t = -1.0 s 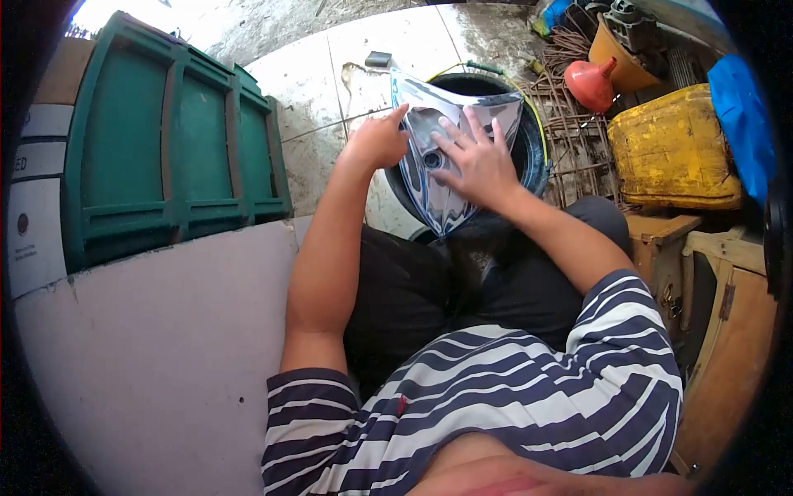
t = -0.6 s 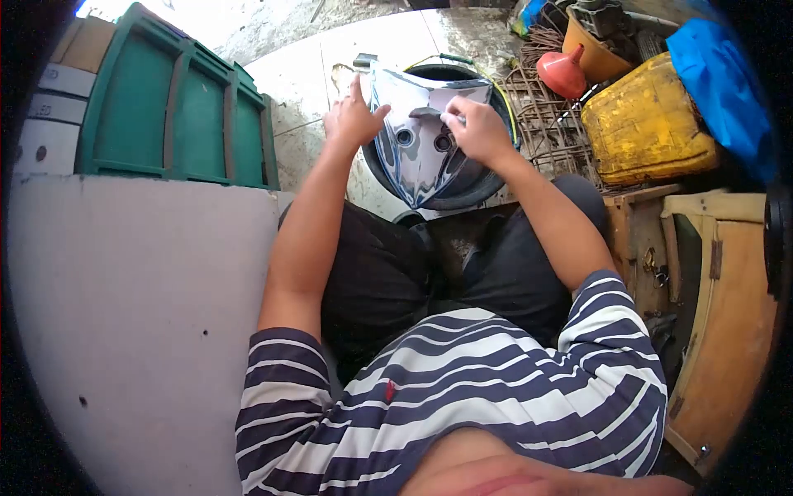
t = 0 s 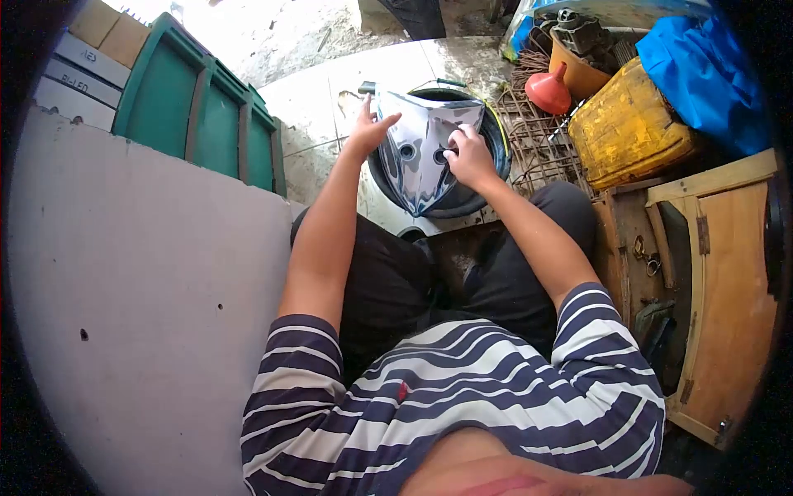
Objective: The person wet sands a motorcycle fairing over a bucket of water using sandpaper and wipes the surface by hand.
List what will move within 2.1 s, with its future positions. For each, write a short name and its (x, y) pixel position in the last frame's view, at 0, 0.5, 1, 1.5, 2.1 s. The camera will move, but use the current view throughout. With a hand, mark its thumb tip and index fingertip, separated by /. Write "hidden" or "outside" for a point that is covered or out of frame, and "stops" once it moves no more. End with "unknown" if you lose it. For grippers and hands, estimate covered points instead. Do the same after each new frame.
grey and blue motorcycle fairing: (425, 146) (413, 134) (393, 153) (400, 152) (409, 137)
small piece of sandpaper: (454, 144) (456, 145) (465, 140) (458, 132) (448, 123)
left hand: (401, 116)/(366, 97) (398, 123)/(391, 111) (394, 138)/(382, 129) (396, 145)/(361, 131) (410, 137)/(390, 107)
right hand: (447, 153)/(452, 143) (452, 153)/(453, 144) (456, 133)/(466, 135) (463, 162)/(456, 163) (442, 109)/(436, 113)

